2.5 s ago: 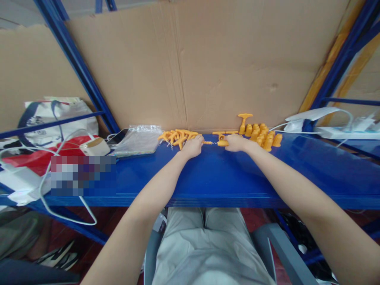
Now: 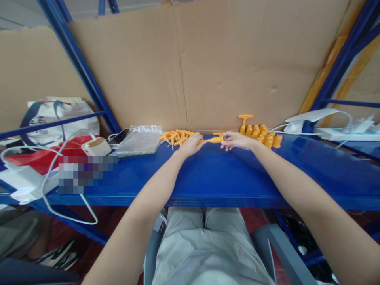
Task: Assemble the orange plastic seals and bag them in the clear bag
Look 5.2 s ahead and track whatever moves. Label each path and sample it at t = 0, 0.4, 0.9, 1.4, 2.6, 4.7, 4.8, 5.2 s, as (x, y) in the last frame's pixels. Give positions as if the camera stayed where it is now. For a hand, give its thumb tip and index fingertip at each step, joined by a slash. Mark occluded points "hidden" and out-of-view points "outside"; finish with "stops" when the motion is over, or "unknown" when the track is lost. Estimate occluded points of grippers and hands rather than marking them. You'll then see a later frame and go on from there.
orange T-handle with metal spiral: (203, 141) (203, 141) (203, 142) (203, 141) (203, 137) (233, 132) stops
orange bell-shaped plastic sleeve: (217, 139) (217, 140) (217, 141) (216, 140) (218, 135) (239, 139) stops
left hand: (204, 142)/(202, 143) (205, 142)/(202, 143) (205, 143)/(202, 143) (205, 143)/(202, 143) (206, 140)/(206, 132) (194, 147)/(198, 147) (194, 147)/(199, 146) (192, 145)/(197, 143)
right hand: (219, 143)/(220, 140) (218, 135)/(221, 145) (218, 135)/(220, 145) (217, 141)/(217, 140) (220, 138)/(220, 135) (239, 141)/(234, 136) unknown

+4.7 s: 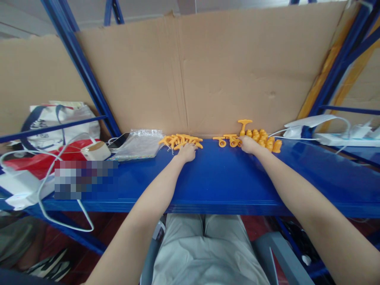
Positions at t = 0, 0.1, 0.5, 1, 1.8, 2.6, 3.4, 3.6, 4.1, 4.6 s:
orange T-handle with metal spiral: hidden hidden hidden hidden (187, 143) (189, 140) (194, 143) (196, 145) (202, 149) (201, 147)
orange bell-shaped plastic sleeve: hidden hidden (258, 151) (245, 151) (223, 151) (223, 148) (221, 147) (221, 147) (221, 147) (224, 145)
left hand: (194, 151)/(198, 151) (194, 151)/(198, 150) (192, 149)/(197, 147) (191, 147)/(194, 144) (192, 149)/(194, 144) (193, 136)/(193, 136) (198, 147)/(197, 140) (200, 148)/(200, 144) (203, 150)/(201, 152) (199, 150)/(198, 149)

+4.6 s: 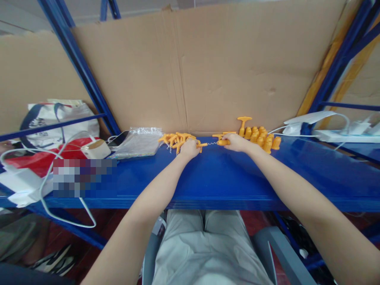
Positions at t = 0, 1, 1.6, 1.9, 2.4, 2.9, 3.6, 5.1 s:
orange bell-shaped plastic sleeve: (223, 142) (221, 141) (219, 142) stops
left hand: (199, 147)/(198, 146) (195, 145)/(194, 143) (198, 145)/(196, 141) (204, 144)/(203, 140) (201, 144)/(200, 142) stops
right hand: (225, 146)/(220, 144) (221, 143)/(215, 139) (219, 145)/(213, 140) (219, 144)/(212, 139) (218, 144)/(215, 137) (216, 142)/(216, 137) (215, 134)/(220, 143) (217, 132)/(220, 145)

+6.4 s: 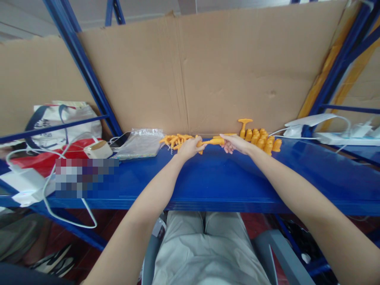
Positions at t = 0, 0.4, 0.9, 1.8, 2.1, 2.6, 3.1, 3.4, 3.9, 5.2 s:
orange T-handle with metal spiral: (204, 142) (204, 143) (205, 141) (225, 135) stops
orange bell-shaped plastic sleeve: (217, 141) (218, 141) (219, 137) (229, 140) (228, 142) stops
orange T-handle with metal spiral: hidden hidden hidden hidden hidden (195, 137) (195, 133) (193, 131) (190, 131) (194, 139)
orange T-handle with metal spiral: (201, 151) (201, 151) (201, 151) (201, 151) (201, 151) (201, 147) (201, 143) (201, 142) (205, 151) (205, 151)
left hand: (204, 145)/(201, 144) (204, 145)/(201, 144) (205, 143)/(203, 138) (195, 150)/(202, 148) (195, 151)/(201, 150) (193, 145)/(201, 136) (192, 137)/(197, 130) (191, 135)/(193, 128) (190, 134)/(188, 126) (192, 147)/(196, 139)
right hand: (217, 133)/(222, 146) (218, 134)/(222, 145) (220, 131)/(221, 138) (226, 141)/(228, 139) (226, 143)/(227, 141) (231, 142)/(225, 138) (231, 142)/(224, 138) (228, 142)/(224, 140) (226, 142)/(224, 140) (248, 140)/(251, 136)

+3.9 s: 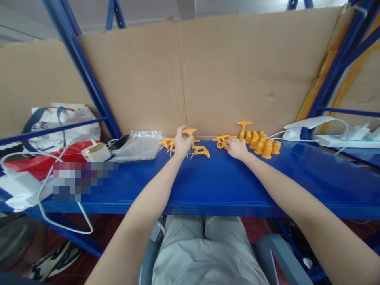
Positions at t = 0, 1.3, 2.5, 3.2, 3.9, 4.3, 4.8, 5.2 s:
orange T-handle with metal spiral: (189, 133) (193, 142) (199, 145) stops
orange bell-shaped plastic sleeve: (253, 143) (250, 146) (223, 147) (219, 146) stops
left hand: (189, 137)/(188, 129) (191, 149)/(195, 141) (197, 149)/(197, 143) (199, 150)/(199, 145) (200, 151)/(200, 146) (202, 150)/(199, 146) stops
right hand: (225, 144)/(224, 142) (247, 142)/(250, 138) (224, 152)/(220, 149) (218, 148)/(217, 145) (216, 147)/(213, 144) (219, 149)/(215, 141) (218, 147)/(218, 144) (217, 144)/(218, 146)

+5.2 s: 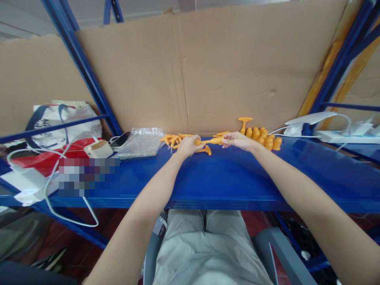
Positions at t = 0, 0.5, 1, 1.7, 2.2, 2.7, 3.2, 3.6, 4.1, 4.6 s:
right hand: (218, 141)/(218, 142) (219, 131)/(222, 139) (224, 132)/(222, 141) (218, 133)/(218, 142) (217, 137)/(218, 142) (219, 139)/(218, 140) (218, 140)/(217, 139) (217, 135)/(221, 142) (217, 137)/(218, 141) (215, 138)/(218, 142)

